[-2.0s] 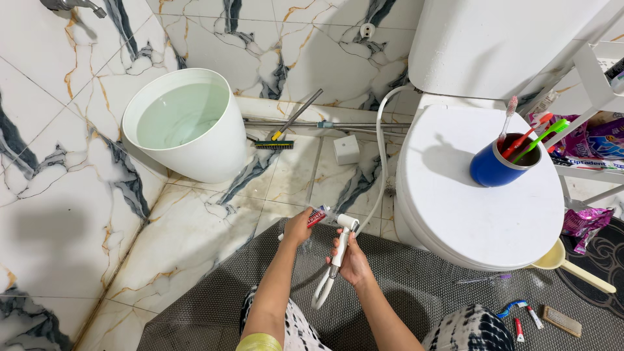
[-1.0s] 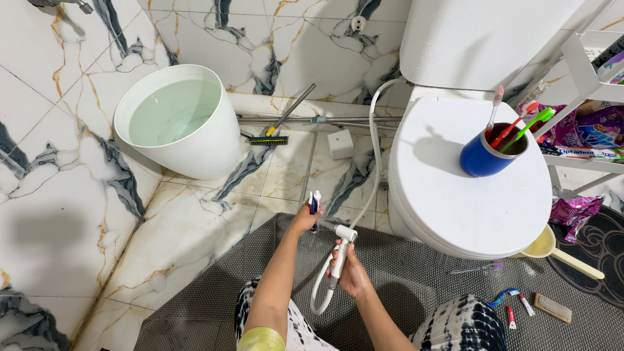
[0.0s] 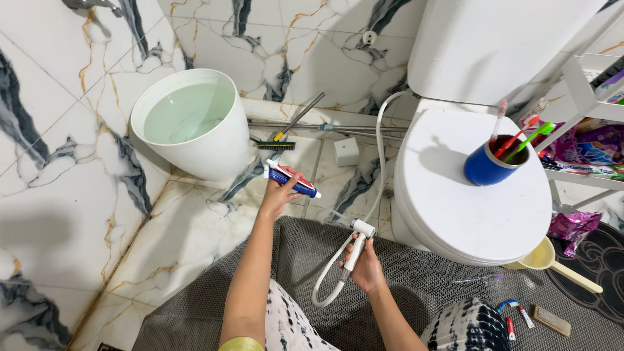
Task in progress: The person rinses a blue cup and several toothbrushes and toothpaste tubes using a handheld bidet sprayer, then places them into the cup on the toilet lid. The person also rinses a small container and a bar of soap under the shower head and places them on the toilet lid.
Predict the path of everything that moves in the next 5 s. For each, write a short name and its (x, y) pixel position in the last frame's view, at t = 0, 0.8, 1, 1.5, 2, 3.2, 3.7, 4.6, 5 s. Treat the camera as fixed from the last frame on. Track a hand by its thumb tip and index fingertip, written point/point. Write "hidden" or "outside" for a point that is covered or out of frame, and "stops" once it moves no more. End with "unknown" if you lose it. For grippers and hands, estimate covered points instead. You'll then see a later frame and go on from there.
white bidet sprayer: (358, 244) (367, 263) (373, 268) (387, 284) (395, 282) (448, 313) outside outside (475, 293)
large blue and red toothpaste tubes: (292, 179) (321, 201) (365, 172) (512, 129) (502, 141) (508, 143) stops
blue and purple toothbrushes: (492, 293) (492, 293) (492, 293) (492, 293) (492, 293) (492, 293) (492, 293) (489, 332) (420, 263)
left hand: (299, 174)/(294, 170) (332, 204)/(324, 190) (377, 175)/(370, 172) (521, 142)/(507, 114) (505, 148)/(495, 131) (534, 265)/(552, 255) (455, 297)/(456, 284) (461, 338)/(461, 328) (379, 275)/(378, 273)
right hand: (372, 238)/(353, 238) (390, 257)/(358, 254) (394, 265)/(362, 262) (410, 283)/(375, 276) (418, 281)/(383, 276) (466, 324)/(450, 308) outside outside (496, 312)/(472, 292)

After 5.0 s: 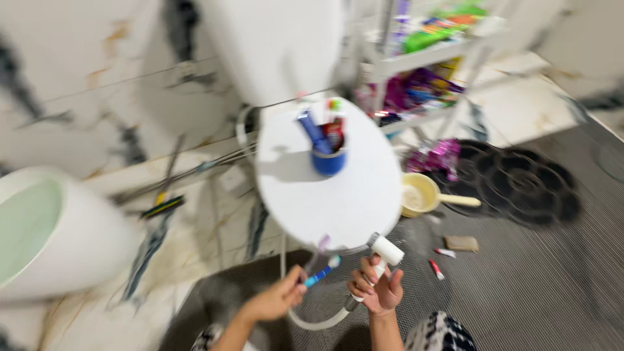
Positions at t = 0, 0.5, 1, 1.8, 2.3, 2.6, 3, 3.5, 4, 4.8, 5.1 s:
white bidet sprayer: (378, 264) (280, 272) (287, 276) (276, 259) (273, 260) (272, 252) (271, 253) (273, 259) (276, 257) (283, 263) (284, 263)
blue and purple toothbrushes: (316, 269) (235, 243) (222, 250) (232, 259) (231, 258) (233, 251) (229, 250) (233, 249) (235, 244) (247, 247) (247, 244)
left hand: (304, 288)/(304, 286) (240, 232)/(242, 229) (222, 238)/(219, 234) (237, 248)/(243, 250) (234, 250)/(240, 250) (238, 250)/(241, 245) (225, 245)/(235, 242) (233, 259)/(230, 245) (230, 257)/(227, 244) (250, 249)/(251, 237) (246, 242)/(247, 231)
right hand: (401, 271)/(375, 265) (291, 262)/(275, 272) (298, 264)/(282, 275) (288, 247)/(272, 256) (285, 248)/(269, 257) (282, 240)/(267, 250) (282, 242)/(266, 251) (284, 247)/(268, 256) (287, 247)/(271, 256) (296, 254)/(279, 262) (295, 253)/(278, 261)

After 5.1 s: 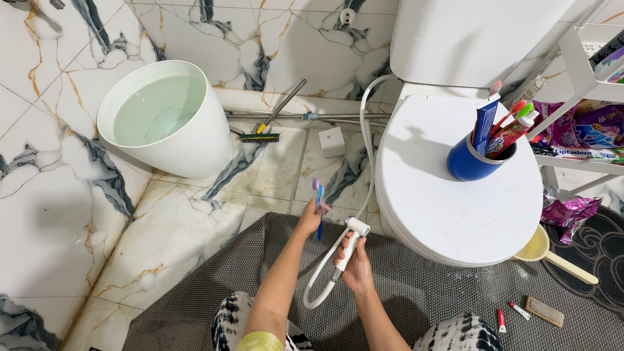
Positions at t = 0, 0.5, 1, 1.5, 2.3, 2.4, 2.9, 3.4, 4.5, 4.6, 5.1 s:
white bidet sprayer: (352, 241) (348, 253) (351, 259) (379, 274) (410, 302) (421, 306) outside outside outside outside (363, 255)
blue and purple toothbrushes: (319, 207) (303, 195) (291, 203) (497, 113) (506, 126) (507, 128) (514, 137) stops
small red and white tubes: (511, 316) (511, 316) (511, 316) (511, 316) (511, 316) (511, 316) (511, 316) (511, 316) (455, 325) (435, 312) (348, 226)
left hand: (324, 205)/(330, 196) (309, 184)/(307, 181) (290, 211)/(291, 193) (492, 119)/(495, 106) (504, 136)/(512, 91) (512, 146)/(516, 101) (484, 324)/(496, 322) (466, 332)/(474, 331) (449, 319)/(449, 320) (425, 310)/(430, 310) (344, 211)/(345, 210)
right hand: (366, 237)/(347, 237) (364, 249)/(346, 248) (370, 254)/(349, 256) (400, 275)/(375, 272) (431, 310)/(410, 297) (439, 316)/(423, 299) outside outside outside outside (380, 253)/(358, 252)

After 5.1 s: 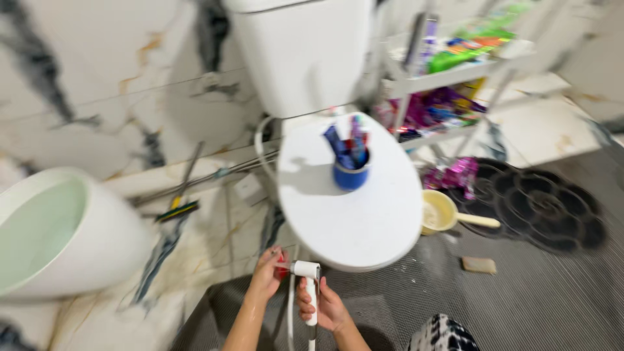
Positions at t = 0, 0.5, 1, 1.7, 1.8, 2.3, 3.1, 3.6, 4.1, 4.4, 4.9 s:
white bidet sprayer: (309, 286) (293, 282) (292, 283) (292, 278) (292, 279) (296, 280) (337, 293) (350, 299) (364, 294) (350, 295) (270, 279)
small red and white tubes: (282, 265) (257, 268) (256, 258) (265, 255) (266, 254) (268, 255) (344, 136) (348, 146) (352, 155) stops
left hand: (280, 249)/(280, 247) (258, 246)/(262, 242) (256, 238)/(263, 238) (273, 239)/(280, 244) (276, 241)/(280, 245) (278, 238)/(282, 240) (360, 136)/(351, 134) (373, 151)/(357, 142) (362, 225)/(353, 202) (339, 297)/(326, 286) (281, 285)/(269, 284)
right hand: (324, 277)/(303, 286) (304, 269)/(287, 280) (302, 269)/(286, 281) (302, 263)/(286, 275) (304, 263)/(288, 276) (309, 265)/(292, 277) (356, 279)/(335, 288) (369, 288)/(347, 295) (384, 284)/(362, 288) (372, 284)/(349, 285) (292, 253)/(268, 262)

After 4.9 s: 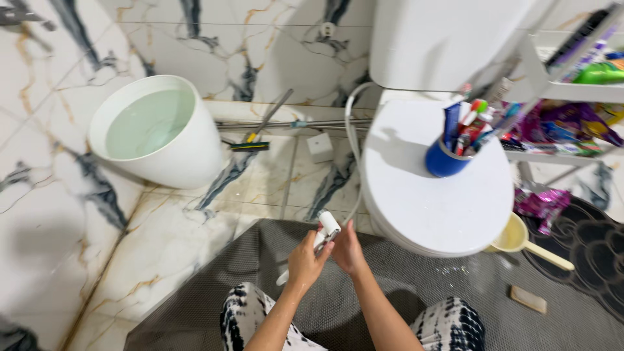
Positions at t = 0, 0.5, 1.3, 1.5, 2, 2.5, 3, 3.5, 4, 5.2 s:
white bidet sprayer: (324, 234) (333, 251) (331, 245) (330, 243) (329, 243) (325, 235) (329, 235) (330, 234) (330, 224) (396, 246)
blue cup: (449, 157) (449, 157) (449, 157) (449, 157) (449, 157) (449, 157) (449, 157) (449, 157) (449, 157) (545, 230)
large blue and red toothpaste tubes: (461, 129) (461, 129) (461, 129) (461, 129) (461, 129) (461, 129) (461, 129) (461, 129) (461, 129) (589, 199)
blue and purple toothbrushes: (499, 127) (499, 127) (499, 127) (499, 127) (499, 127) (499, 127) (499, 127) (499, 127) (499, 127) outside
left hand: (333, 243)/(321, 238) (335, 261)/(327, 258) (332, 253)/(331, 257) (330, 252)/(330, 256) (329, 251)/(329, 256) (326, 243)/(324, 252) (329, 243)/(327, 253) (331, 241)/(330, 250) (335, 229)/(328, 235) (403, 263)/(390, 255)
right hand: (351, 220)/(326, 220) (327, 187)/(322, 199) (318, 196)/(316, 195) (318, 194)/(315, 200) (330, 181)/(326, 195) (313, 195)/(312, 202) (332, 180)/(328, 195) (318, 194)/(311, 193) (344, 246)/(349, 227) (528, 218)/(606, 216)

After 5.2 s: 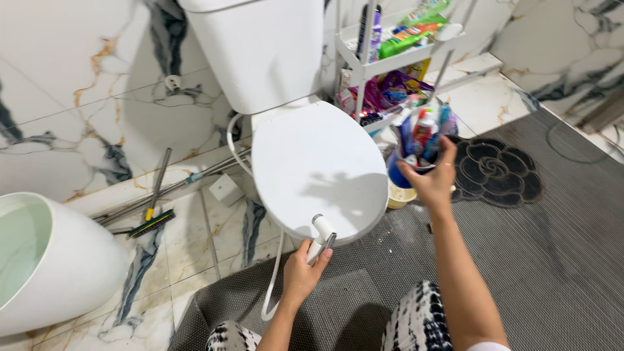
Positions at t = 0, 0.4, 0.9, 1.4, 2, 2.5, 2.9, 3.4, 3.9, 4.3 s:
white bidet sprayer: (321, 240) (375, 259) (381, 254) (385, 271) (341, 262) (247, 250) (162, 189) outside hidden hidden
blue cup: (407, 169) (459, 231) (448, 268) (449, 269) (440, 244) hidden hidden hidden hidden hidden
large blue and red toothpaste tubes: (415, 134) (467, 209) (457, 254) (457, 258) (455, 235) hidden hidden hidden hidden hidden
blue and purple toothbrushes: (440, 131) (495, 214) (477, 264) (477, 269) hidden hidden hidden hidden hidden hidden
left hand: (331, 251)/(321, 250) (383, 276)/(366, 267) (388, 274)/(372, 260) (384, 287)/(378, 273) (342, 272)/(339, 255) (226, 282)/(235, 250) (137, 212)/(131, 195) outside outside unknown
right hand: (398, 164)/(440, 138) (450, 226)/(488, 213) (435, 258)/(478, 252) (434, 269)/(486, 268) (336, 260)/(339, 239) (234, 258)/(242, 258) (149, 195)/(166, 195) outside unknown

